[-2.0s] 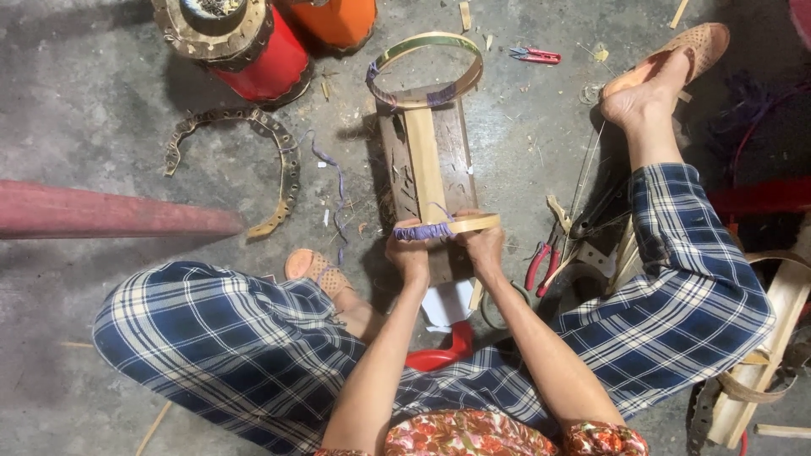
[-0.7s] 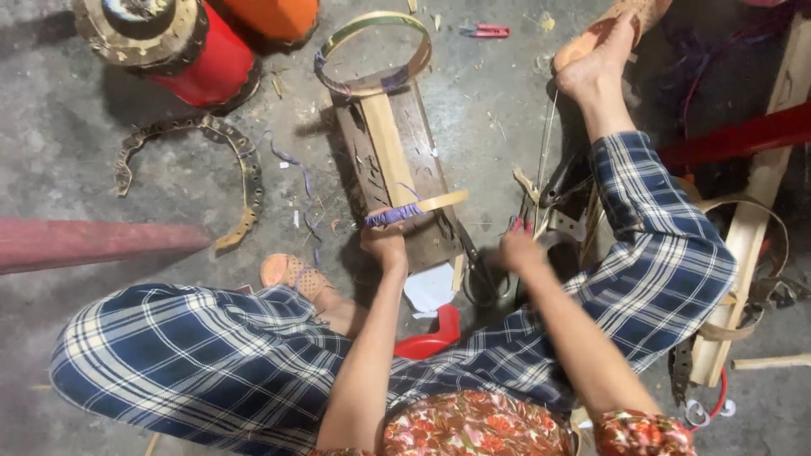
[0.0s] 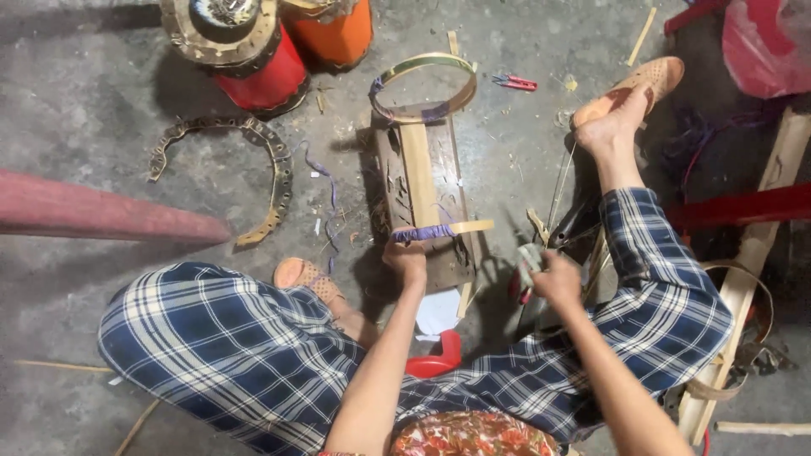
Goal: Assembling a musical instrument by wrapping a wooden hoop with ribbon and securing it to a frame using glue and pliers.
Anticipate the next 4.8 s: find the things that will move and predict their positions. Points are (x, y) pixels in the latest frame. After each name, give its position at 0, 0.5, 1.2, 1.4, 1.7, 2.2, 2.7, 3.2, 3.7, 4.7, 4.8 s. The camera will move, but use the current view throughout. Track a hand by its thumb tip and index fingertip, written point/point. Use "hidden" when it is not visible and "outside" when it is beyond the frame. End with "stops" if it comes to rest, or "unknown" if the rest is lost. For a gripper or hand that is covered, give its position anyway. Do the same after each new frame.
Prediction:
large scissors with pale green handles: (530, 260) (546, 250) (501, 225) (505, 225) (511, 229) (526, 220) (535, 256) (542, 279) stops
right hand: (529, 274)/(540, 263) (548, 290)/(560, 249) (510, 256)/(546, 236) (518, 259)/(549, 239) (522, 255)/(550, 237) (519, 228)/(532, 242) (521, 258)/(535, 270) (531, 289)/(554, 306) (460, 238)/(466, 232) (447, 230)/(452, 237) (450, 229)/(452, 239)

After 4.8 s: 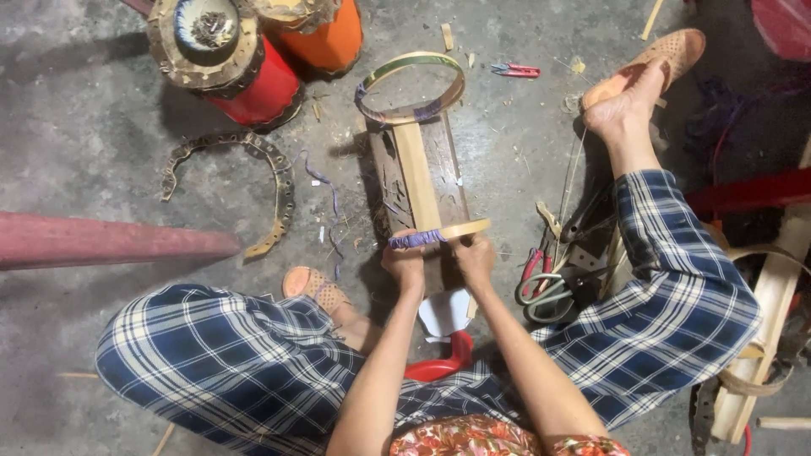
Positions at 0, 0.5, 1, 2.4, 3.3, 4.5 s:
bamboo hoop frame with purple ribbon: (416, 167) (418, 168) (421, 168) (418, 169) (423, 178) (442, 188)
left hand: (424, 247)/(414, 230) (426, 243)/(414, 233) (428, 240)/(415, 233) (427, 243)/(417, 237) (428, 238)/(424, 238) (441, 247)/(440, 244)
right hand: (453, 231)/(456, 241) (583, 235)/(588, 228) (541, 259)/(541, 253) (538, 227)/(554, 218) (537, 189)/(539, 181) (220, 41)/(224, 27)

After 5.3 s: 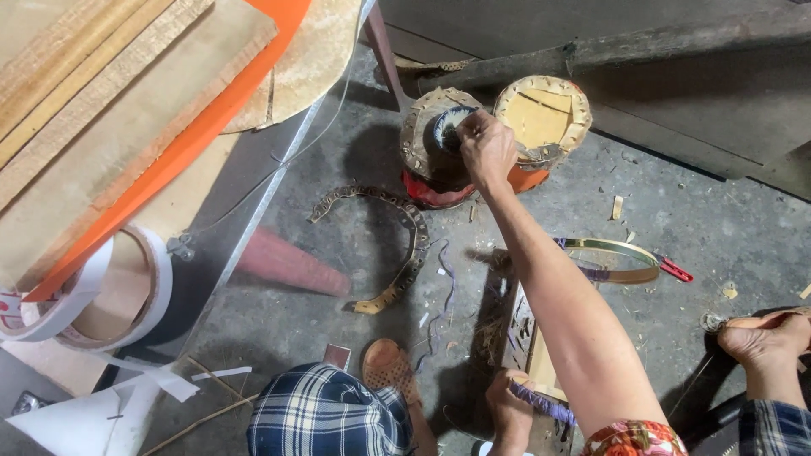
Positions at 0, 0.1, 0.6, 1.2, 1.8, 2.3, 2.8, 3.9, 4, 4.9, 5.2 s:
bamboo hoop frame with purple ribbon: (545, 339) (543, 339) (545, 341) (546, 328) (540, 297) stops
left hand: (531, 386)/(528, 384) (529, 385)/(525, 382) (527, 385)/(524, 384) (526, 389)/(527, 387) (507, 365)/(507, 361) (514, 375)/(511, 368) (509, 375)/(514, 367) (510, 373)/(509, 369) (509, 371)/(507, 368) (518, 384)/(516, 389) (519, 380)/(517, 383)
right hand: (468, 129)/(464, 127) (468, 122)/(472, 124) (466, 131)/(462, 128) (517, 127)/(515, 123) (766, 421)/(782, 420) (569, 413)/(579, 410) (530, 380)/(528, 383) (527, 381)/(524, 396) stops

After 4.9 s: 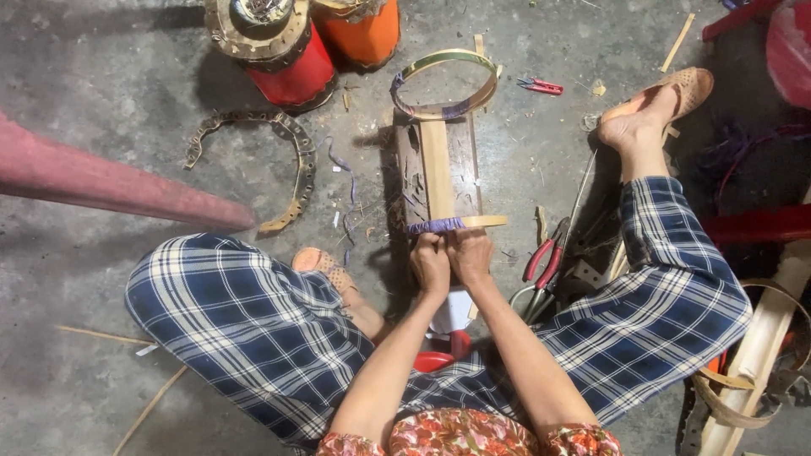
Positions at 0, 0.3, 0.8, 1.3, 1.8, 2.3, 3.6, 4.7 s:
red-handled pliers: (547, 255) (547, 255) (547, 255) (547, 255) (547, 255) (547, 255) (554, 238) (533, 260)
right hand: (450, 232)/(453, 241) (449, 235)/(450, 243) (449, 234)/(451, 243) (451, 232)/(450, 237) (452, 233)/(446, 228) (528, 237)/(537, 230) (525, 248)/(553, 250) (542, 277)/(511, 277)

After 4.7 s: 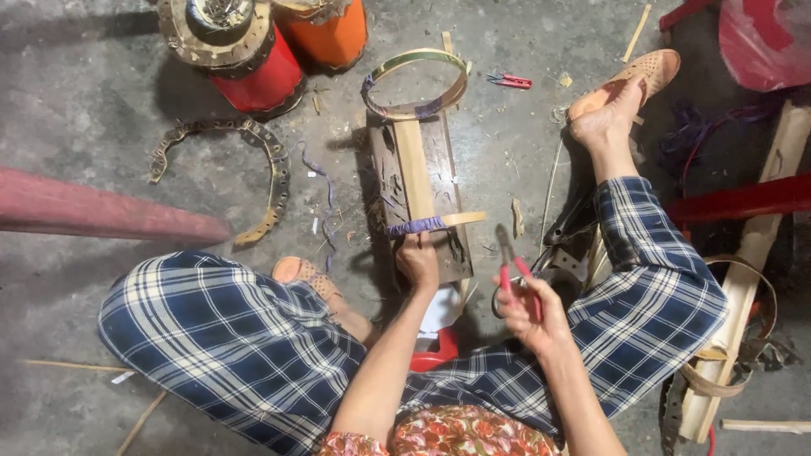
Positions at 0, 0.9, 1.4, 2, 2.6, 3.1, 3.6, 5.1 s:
red-handled pliers: (513, 269) (430, 248) (431, 252) (426, 238) (420, 241) (428, 241) (432, 251) (442, 243)
right hand: (525, 276)/(496, 278) (452, 259)/(461, 246) (447, 277)/(454, 239) (434, 261)/(434, 249) (434, 266)/(431, 243) (436, 265)/(437, 235) (451, 268)/(451, 232) (456, 265)/(463, 230)

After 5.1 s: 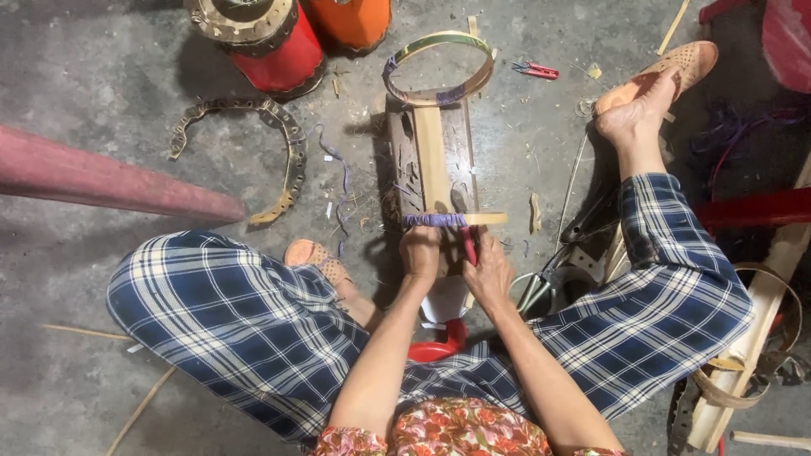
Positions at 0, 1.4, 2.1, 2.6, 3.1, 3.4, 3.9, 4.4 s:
red-handled pliers: (466, 233) (460, 234) (460, 234) (459, 237) (460, 231) (451, 235) (467, 230) (448, 237)
left hand: (439, 228)/(439, 229) (439, 229)/(432, 212) (422, 216)/(423, 213) stops
right hand: (468, 259)/(479, 223) (452, 252)/(472, 216) (451, 251)/(477, 216) (448, 254)/(476, 226) (446, 250)/(477, 219) (441, 252)/(463, 216) (450, 244)/(484, 213) (443, 258)/(463, 222)

